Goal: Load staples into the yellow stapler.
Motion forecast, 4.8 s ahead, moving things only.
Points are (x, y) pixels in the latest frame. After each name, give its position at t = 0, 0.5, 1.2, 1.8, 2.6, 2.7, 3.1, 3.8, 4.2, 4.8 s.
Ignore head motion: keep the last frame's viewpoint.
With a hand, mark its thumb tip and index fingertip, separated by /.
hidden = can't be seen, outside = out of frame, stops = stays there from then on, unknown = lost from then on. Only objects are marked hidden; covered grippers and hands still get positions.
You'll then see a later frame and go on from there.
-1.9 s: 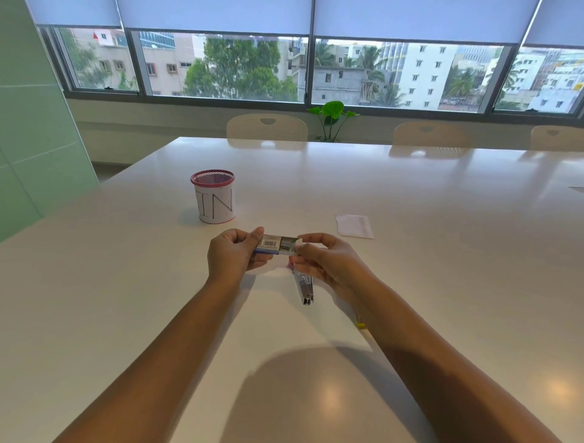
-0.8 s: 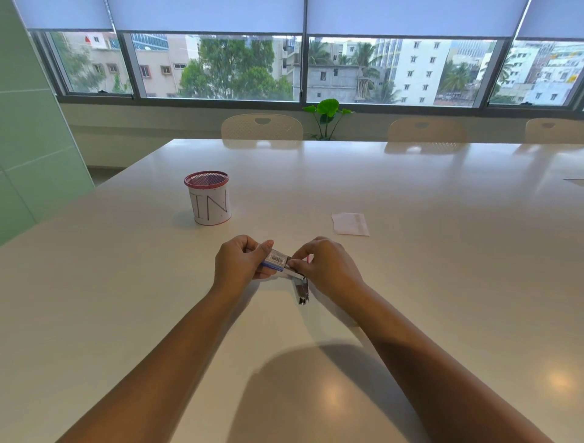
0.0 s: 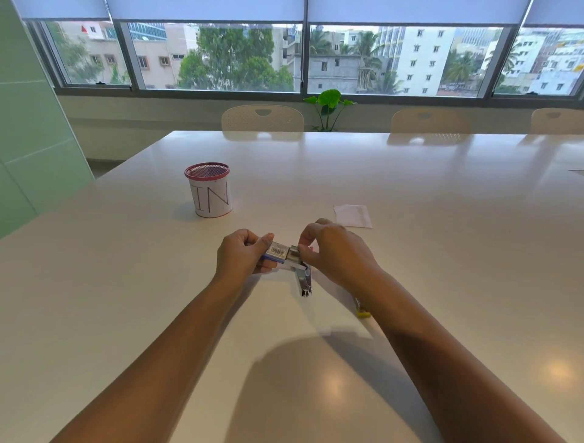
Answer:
small staple box: (277, 253) (268, 239) (269, 239) (278, 245) (226, 268) (227, 260) (218, 263) (216, 264) (217, 259) (217, 259)
strip of staples: (296, 250) (319, 234) hidden hidden (324, 222) (340, 214) hidden hidden hidden hidden
yellow-tipped metal stapler: (360, 306) (360, 306) (360, 306) (360, 306) (360, 306) (360, 306) (360, 306) (350, 275) (344, 256) (299, 266)
left hand: (271, 232)/(263, 246) (258, 223)/(250, 231) (260, 221)/(250, 229) (272, 226)/(267, 234) (246, 251)/(238, 239) (242, 274)/(237, 245) (238, 268)/(228, 248) (226, 277)/(222, 251) (239, 246)/(215, 224) (309, 252)/(317, 254)
right hand: (297, 241)/(300, 240) (313, 223)/(302, 218) (300, 228)/(294, 227) (288, 236)/(291, 238) (325, 220)/(318, 211) (343, 211)/(336, 207) (351, 228)/(350, 228) (338, 257)/(340, 256) (335, 233)/(337, 232) (295, 233)/(297, 224)

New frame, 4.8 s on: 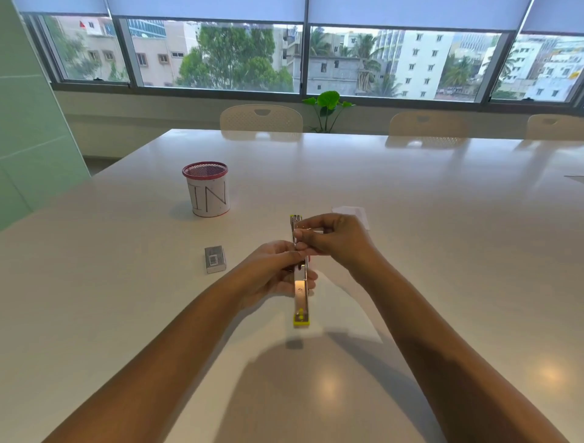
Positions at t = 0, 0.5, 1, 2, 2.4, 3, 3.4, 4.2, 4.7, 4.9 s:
strip of staples: hidden hidden (314, 223) (303, 238) (302, 238) (304, 244) (302, 240) hidden hidden hidden
yellow-tipped metal stapler: (299, 269) (272, 272) (269, 270) (276, 274) (275, 275) (276, 277) (275, 274) (284, 265) (275, 258) (268, 255)
left hand: (306, 253)/(314, 256) (289, 253)/(297, 241) (284, 254)/(291, 247) (295, 253)/(305, 241) (294, 251)/(305, 246) (298, 256)/(308, 249) (295, 254)/(307, 251) (296, 255)/(308, 251) (286, 234)/(295, 249) (278, 237)/(284, 247)
right hand: (293, 234)/(295, 225) (300, 247)/(294, 243) (313, 223)/(315, 220) (300, 229)/(304, 226) (300, 231)/(302, 228) (300, 235)/(304, 233) (303, 229)/(301, 227) (335, 213)/(320, 212) (331, 212)/(318, 211) (326, 215)/(316, 212)

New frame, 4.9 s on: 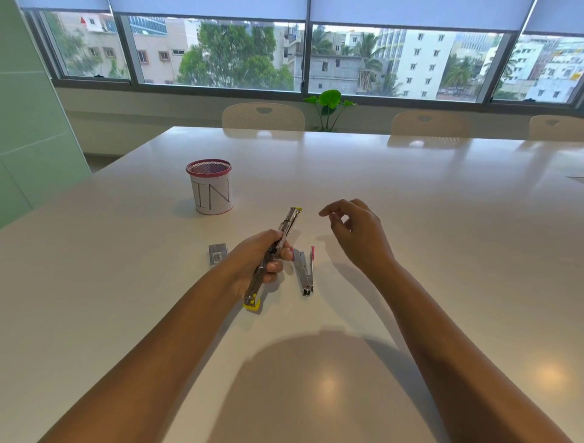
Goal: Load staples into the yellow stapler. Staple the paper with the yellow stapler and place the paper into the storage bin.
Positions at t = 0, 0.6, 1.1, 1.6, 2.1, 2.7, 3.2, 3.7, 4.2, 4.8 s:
yellow-tipped metal stapler: (274, 253) (260, 246) (303, 219) (325, 220) (342, 248) (348, 257) (341, 266) stops
pink-tipped metal stapler: (306, 271) (306, 271) (306, 271) (306, 271) (300, 270) (288, 265) stops
small white paper: (356, 213) (356, 213) (356, 213) (356, 213) (356, 213) (356, 213) (356, 213) (353, 214) (346, 228) (301, 209)
left hand: (282, 235)/(289, 245) (270, 230)/(276, 231) (290, 221)/(307, 226) (297, 231)/(300, 242) (317, 278)/(319, 262) (302, 265)/(305, 261) (302, 267)/(306, 262) (298, 257)/(302, 256) (296, 252)/(299, 251) (273, 215)/(279, 220)
right hand: (331, 213)/(321, 211) (255, 283)/(264, 231) (283, 223)/(308, 203) (313, 200)/(324, 229) (322, 229)/(343, 245) (329, 239)/(347, 255) (323, 240)/(353, 257) (340, 235)/(346, 218) (344, 234)/(360, 219) (314, 221)/(308, 205)

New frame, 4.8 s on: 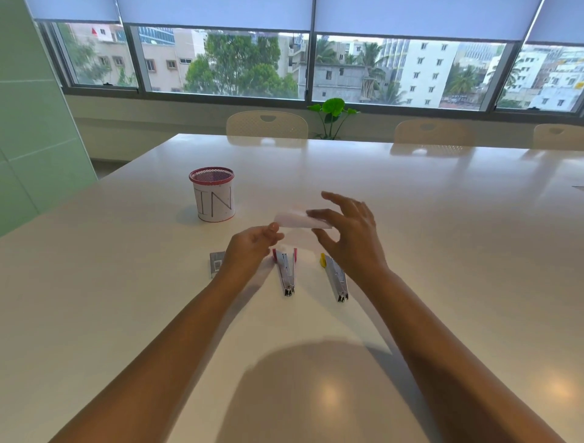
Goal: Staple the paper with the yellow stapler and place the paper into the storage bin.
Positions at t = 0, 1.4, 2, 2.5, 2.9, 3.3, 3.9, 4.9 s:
small white paper: (301, 220) (308, 227) (301, 220) (289, 225) (282, 224) (285, 225) (284, 220) (295, 225)
left hand: (274, 223)/(280, 228) (288, 241)/(285, 231) (280, 232)/(280, 237) (282, 231)/(289, 232) (276, 227)/(284, 229) (276, 231)/(283, 231) (275, 230)/(278, 230) (282, 232)/(283, 234)
right hand: (315, 229)/(309, 214) (321, 212)/(320, 209) (314, 222)/(323, 221) (303, 229)/(301, 227) (294, 237)/(289, 231) (293, 244)/(285, 236) (300, 222)/(301, 216) (294, 231)/(303, 233)

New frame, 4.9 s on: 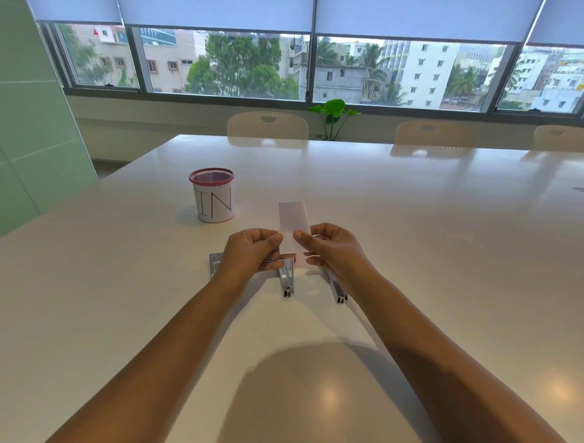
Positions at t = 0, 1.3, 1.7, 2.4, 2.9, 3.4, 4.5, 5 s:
small white paper: (294, 227) (287, 254) (282, 273) (300, 249) (290, 257) (336, 217) (299, 224) (298, 237)
left hand: (281, 234)/(282, 235) (288, 232)/(285, 238) (286, 236)/(282, 241) (282, 236)/(282, 240) (288, 229)/(288, 237) (268, 225)/(269, 233) (287, 231)/(283, 251) (284, 234)/(284, 253)
right hand: (294, 233)/(303, 235) (288, 235)/(287, 245) (273, 248)/(282, 262) (304, 219)/(311, 232) (295, 219)/(301, 239) (352, 197)/(357, 214) (282, 241)/(283, 248) (304, 224)/(309, 239)

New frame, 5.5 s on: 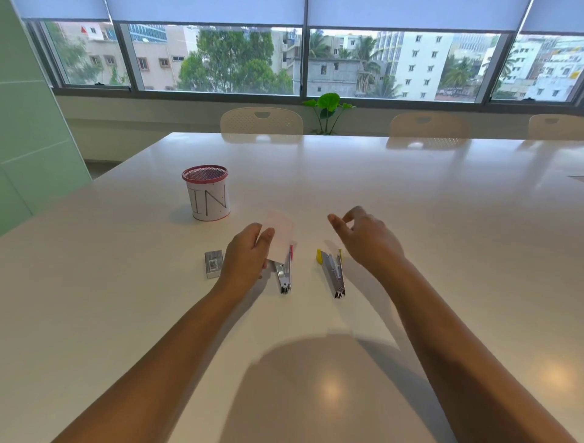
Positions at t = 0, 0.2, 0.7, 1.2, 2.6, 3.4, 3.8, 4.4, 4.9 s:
yellow-tipped metal stapler: (333, 273) (333, 273) (333, 229) (319, 261) (310, 258) stops
small white paper: (278, 237) (280, 238) (272, 232) (274, 228) (291, 235) stops
left hand: (269, 225)/(263, 245) (274, 227)/(272, 237) (261, 222)/(265, 238) (262, 219)/(275, 226) (290, 231)/(287, 224) (292, 236)/(290, 230) (291, 230)/(284, 222) (296, 242)/(291, 225) (290, 238)/(283, 223)
right hand: (330, 212)/(346, 217) (306, 248)/(345, 233) (326, 215)/(320, 221) (308, 216)/(292, 253) (284, 228)/(288, 241) (282, 234)/(287, 240) (286, 221)/(286, 229) (285, 223)/(287, 229) (282, 226)/(286, 233)

